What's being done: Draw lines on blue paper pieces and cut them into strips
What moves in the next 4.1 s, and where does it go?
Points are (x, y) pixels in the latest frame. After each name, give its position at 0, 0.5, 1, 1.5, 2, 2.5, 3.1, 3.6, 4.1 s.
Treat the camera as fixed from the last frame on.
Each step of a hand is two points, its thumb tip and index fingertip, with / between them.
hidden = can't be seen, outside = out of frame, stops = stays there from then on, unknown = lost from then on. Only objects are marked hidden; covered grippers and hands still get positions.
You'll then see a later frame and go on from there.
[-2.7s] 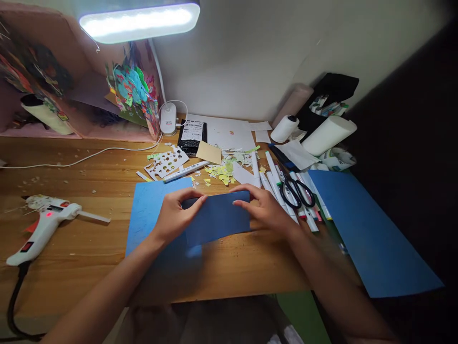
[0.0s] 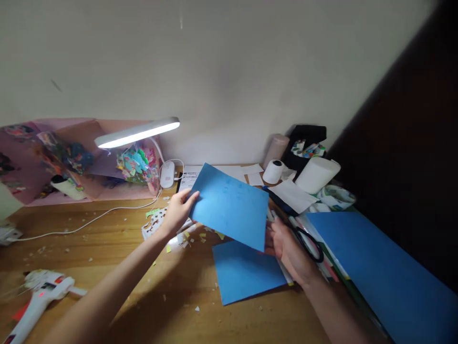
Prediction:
small blue paper piece: (248, 271) (248, 271) (248, 271) (248, 271) (248, 271) (237, 275) (212, 255) (223, 254) hidden
medium blue paper piece: (230, 205) (210, 299) (195, 276) (257, 161) (260, 172) (263, 170) stops
white hot glue gun: (41, 296) (41, 296) (41, 296) (41, 296) (41, 296) (41, 296) (41, 296) (41, 296) outside
left hand: (202, 193)/(199, 199) (167, 289)/(171, 277) (156, 288)/(156, 272) (153, 280)/(157, 265) (154, 285)/(160, 271) (187, 291)/(194, 288) (210, 252)/(215, 253) (127, 283)/(132, 280) outside
right hand: (273, 218)/(255, 220) (235, 192)/(236, 191) (219, 202)/(220, 205) (280, 170)/(279, 171) (277, 174)/(283, 172) (250, 270)/(241, 244) (234, 239)/(242, 248) (242, 243)/(246, 255) unknown

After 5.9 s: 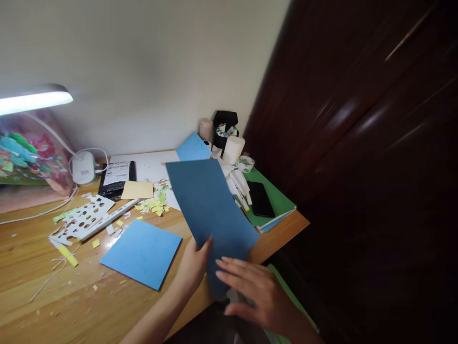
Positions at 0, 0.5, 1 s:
large blue paper sheet: (211, 210) (246, 207) (266, 205)
black smartphone: (260, 199) (257, 192) (293, 202)
right hand: (240, 280)/(226, 259) (250, 201)/(258, 194) (285, 198)/(293, 187)

